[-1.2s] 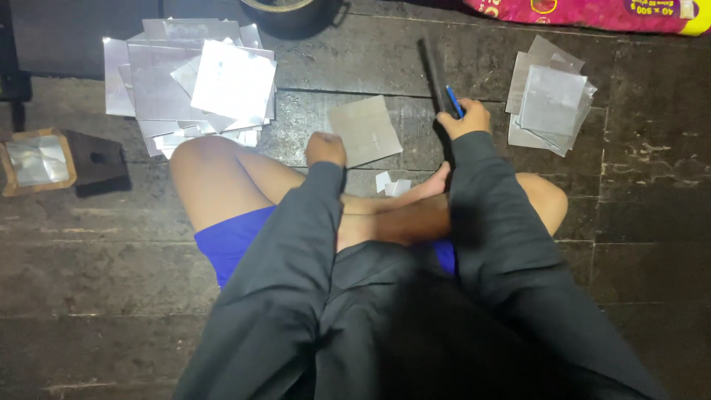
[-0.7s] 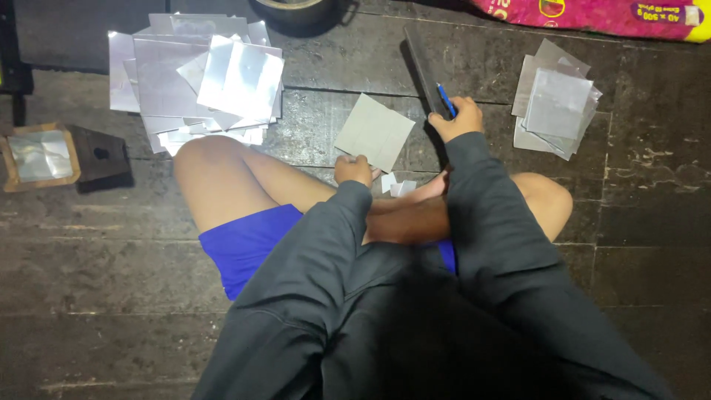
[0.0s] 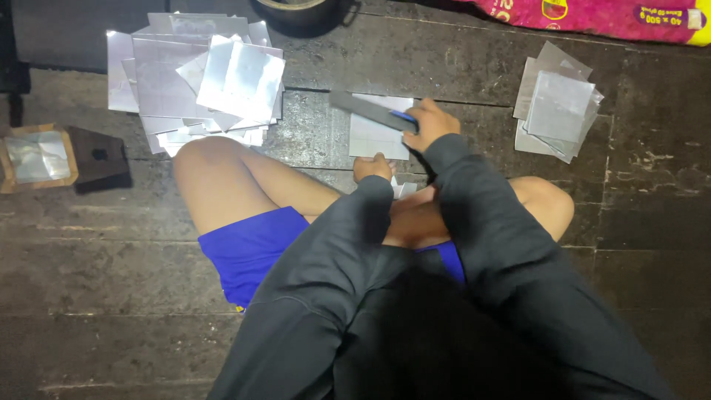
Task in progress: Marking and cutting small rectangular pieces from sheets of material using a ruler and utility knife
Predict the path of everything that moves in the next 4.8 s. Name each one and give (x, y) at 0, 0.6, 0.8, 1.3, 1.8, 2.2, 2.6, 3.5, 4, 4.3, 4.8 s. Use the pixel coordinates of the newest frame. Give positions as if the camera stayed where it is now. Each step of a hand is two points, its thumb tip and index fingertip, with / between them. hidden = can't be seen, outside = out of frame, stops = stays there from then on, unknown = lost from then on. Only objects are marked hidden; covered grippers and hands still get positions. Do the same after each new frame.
steel ruler: (380, 113) (365, 100) (350, 95) (351, 97) (352, 95) (354, 95) (355, 97) (356, 97) (360, 98) (361, 99) (366, 101)
blue pen: (405, 118) (392, 102) (414, 94) (417, 99) (413, 106) (412, 102) (411, 102) (418, 102) (391, 111) (371, 115) (382, 109)
left hand: (377, 154)/(376, 160) (353, 135)/(351, 111) (349, 125)/(347, 95) (349, 127)/(342, 96) (371, 154)/(356, 101) (378, 154)/(369, 107) (377, 155)/(368, 106) (368, 149)/(360, 101) (366, 143)/(362, 103) (359, 135)/(363, 103) (362, 134)/(362, 100)
right hand: (406, 134)/(407, 115) (393, 113)/(392, 96) (405, 114)/(416, 93) (409, 115)/(420, 110) (400, 126)/(412, 93) (406, 117)/(410, 99) (406, 113)/(411, 101) (411, 115)/(420, 93) (402, 116)/(400, 115) (382, 119)/(377, 116) (411, 117)/(411, 123)

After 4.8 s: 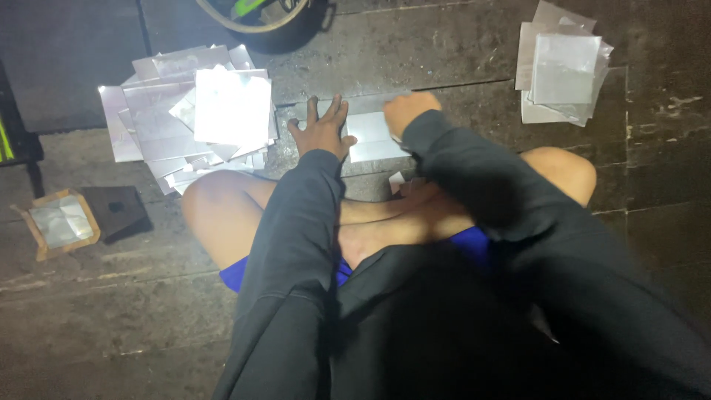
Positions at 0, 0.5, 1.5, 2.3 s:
steel ruler: (345, 107) (351, 106) (438, 85) (438, 85)
blue pen: (369, 108) (379, 100) (575, 98) (414, 107)
square silvery sheet: (377, 131) (381, 130) (567, 79) (558, 66)
square silvery sheet: (232, 108) (232, 108) (286, 100) (369, 112)
left hand: (352, 137)/(347, 103) (391, 153)/(344, 132) (259, 132)/(245, 124) (345, 131)/(328, 117)
right hand: (399, 111)/(401, 117) (388, 121)/(387, 100) (549, 103)/(610, 95) (400, 123)/(411, 119)

